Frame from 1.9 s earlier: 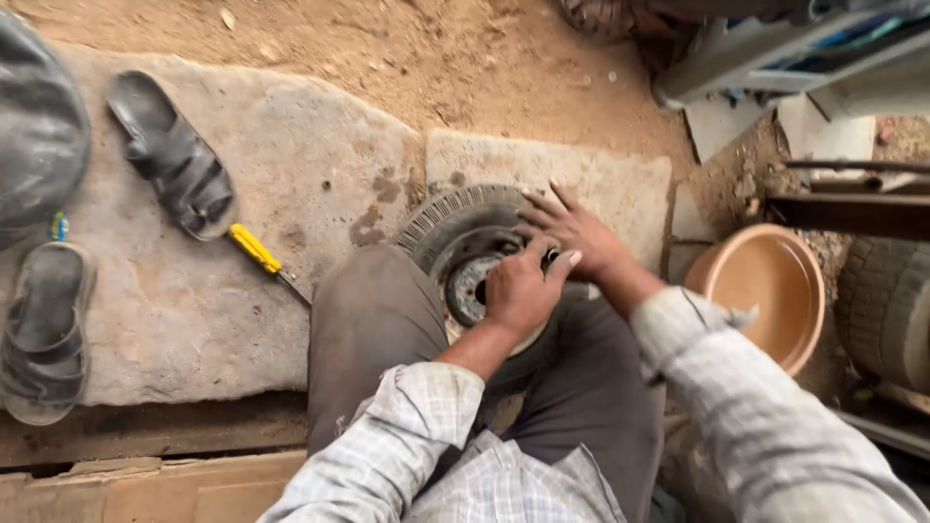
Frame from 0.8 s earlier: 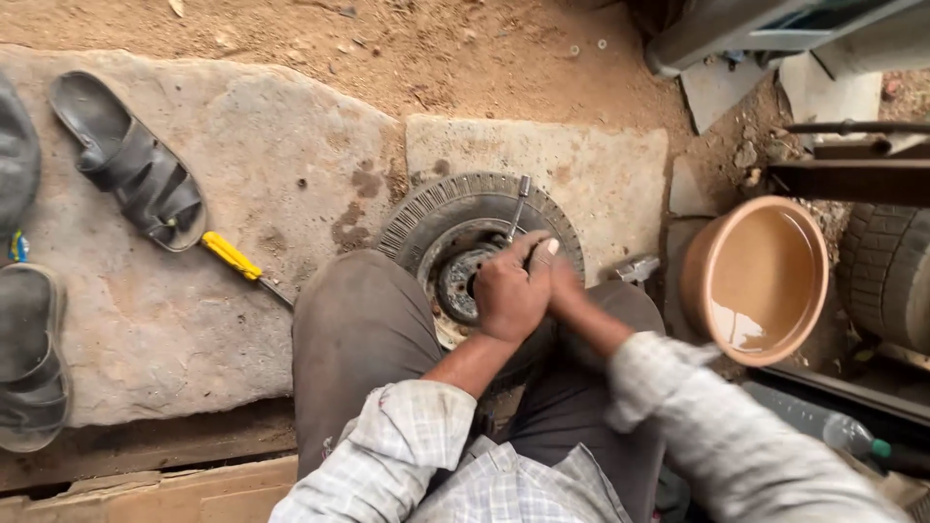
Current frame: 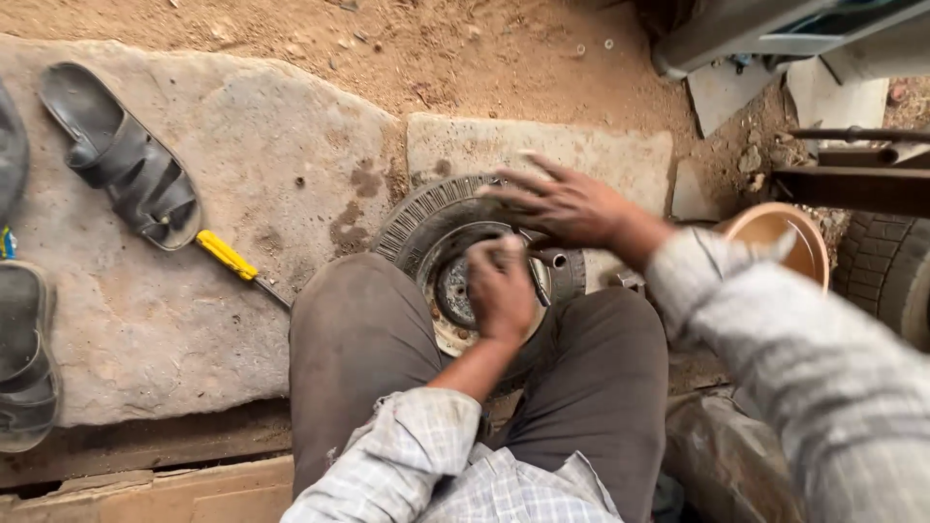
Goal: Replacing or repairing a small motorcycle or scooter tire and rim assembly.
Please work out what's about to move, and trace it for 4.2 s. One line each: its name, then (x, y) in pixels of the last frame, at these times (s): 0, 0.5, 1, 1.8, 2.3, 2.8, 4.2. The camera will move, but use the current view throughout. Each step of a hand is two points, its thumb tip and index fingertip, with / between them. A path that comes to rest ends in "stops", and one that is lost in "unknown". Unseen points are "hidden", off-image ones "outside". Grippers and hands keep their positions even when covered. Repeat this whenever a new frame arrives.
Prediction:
metal cross socket wrench: (538, 259) (524, 268) (504, 269) (517, 253) (532, 262) (548, 276) (533, 263)
left hand: (533, 248)/(515, 250) (480, 231)/(475, 252) (495, 183)/(493, 194) (465, 275)/(458, 289) (499, 194)/(493, 186) (505, 231)/(492, 231) (529, 141)/(517, 157)
right hand: (530, 241)/(494, 188) (514, 273)/(550, 259) (490, 280)/(517, 297) (525, 242)/(514, 217) (513, 270)/(528, 272) (523, 276)/(531, 259) (513, 258)/(530, 267)

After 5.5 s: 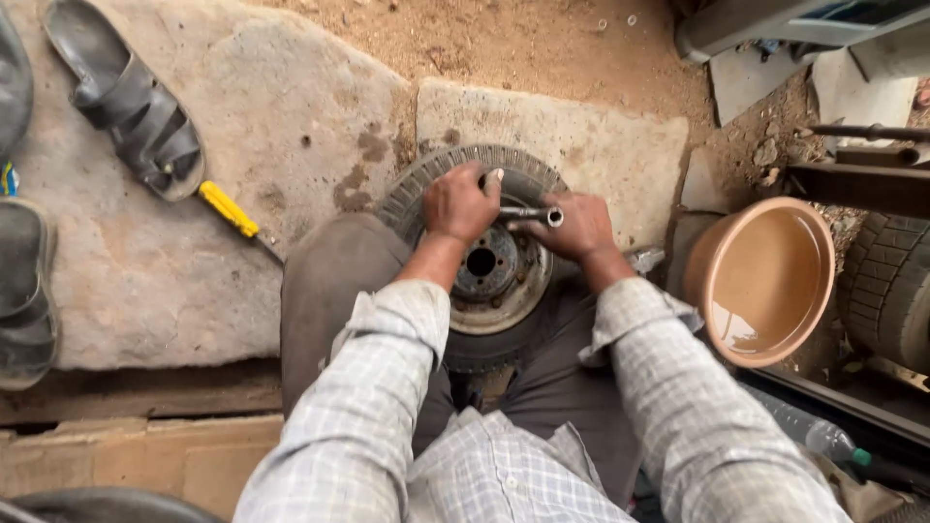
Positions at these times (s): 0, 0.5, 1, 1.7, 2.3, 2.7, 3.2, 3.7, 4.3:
metal cross socket wrench: (532, 215) (538, 215) (540, 223) (525, 225) (525, 226) (541, 227) (557, 248) (574, 232) (552, 258)
left hand: (494, 175)/(481, 183) (550, 118)/(528, 121) (520, 208)/(496, 218) (476, 174)/(471, 189) (506, 122)/(494, 146) (534, 184)/(511, 180) (522, 207)/(514, 202) (607, 255)/(590, 241) (601, 259)/(569, 232)
right hand: (514, 229)/(543, 205) (517, 209)/(533, 226) (521, 232)/(527, 216) (510, 235)/(540, 223) (513, 231)/(536, 239) (528, 224)/(538, 214) (546, 259)/(544, 241) (566, 248)/(578, 240) (522, 272)/(519, 288)

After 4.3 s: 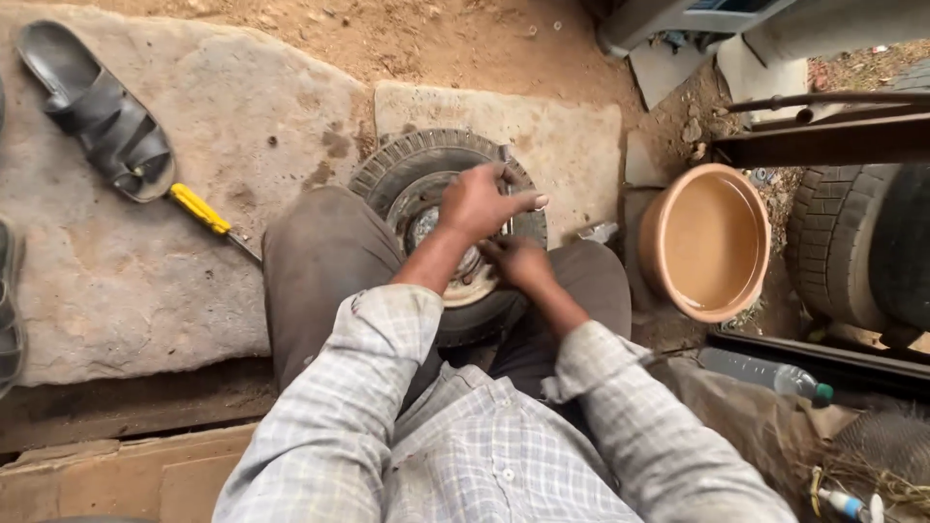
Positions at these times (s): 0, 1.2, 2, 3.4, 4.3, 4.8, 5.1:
left hand: (547, 206)/(517, 190) (465, 186)/(431, 192) (479, 212)/(468, 209) (482, 262)/(477, 259) (470, 132)/(459, 154) (510, 179)/(487, 171) (498, 208)/(479, 216)
right hand: (483, 243)/(483, 260) (480, 223)/(486, 202) (496, 216)/(498, 218) (498, 243)/(489, 216) (484, 235)/(501, 243) (498, 212)/(504, 209) (500, 226)/(500, 217)

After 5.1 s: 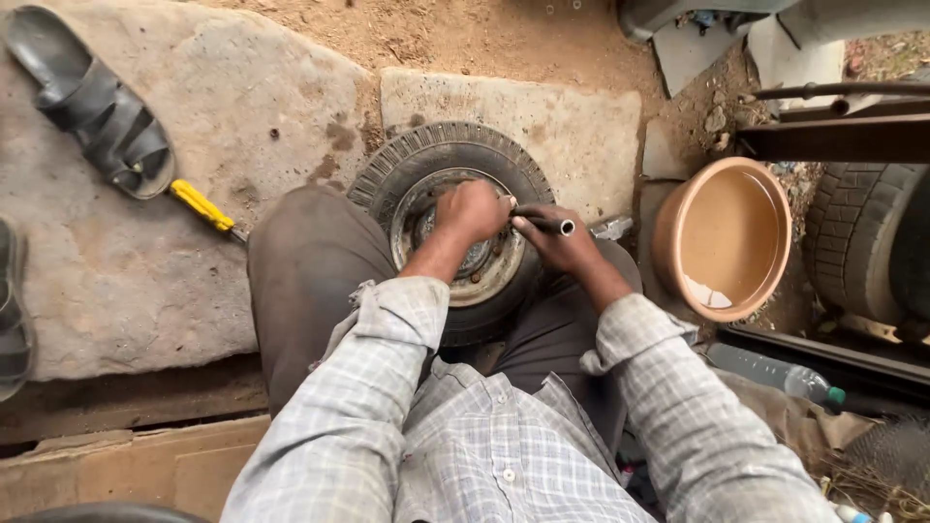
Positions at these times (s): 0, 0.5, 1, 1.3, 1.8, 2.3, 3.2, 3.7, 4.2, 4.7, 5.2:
metal cross socket wrench: (532, 218) (533, 238) (519, 232) (520, 225) (518, 231) (518, 221) (520, 240) (520, 255) (524, 260) (530, 264) (531, 235)
left hand: (511, 203)/(491, 211) (503, 231)/(495, 253) (482, 204)/(474, 223) (480, 199)/(470, 212) (491, 180)/(479, 192) (498, 142)/(482, 148) (498, 243)/(482, 251) (491, 244)/(484, 265) (512, 245)/(499, 278) (524, 258)/(514, 273) (504, 239)/(495, 254)
right hand: (513, 222)/(513, 212) (518, 248)/(504, 222) (506, 241)/(523, 232) (505, 237)/(529, 229) (502, 238)/(530, 238) (504, 226)/(519, 229) (511, 259)/(507, 252) (513, 266)/(522, 248) (508, 274)/(524, 250) (516, 276)/(524, 254) (517, 255)/(519, 240)

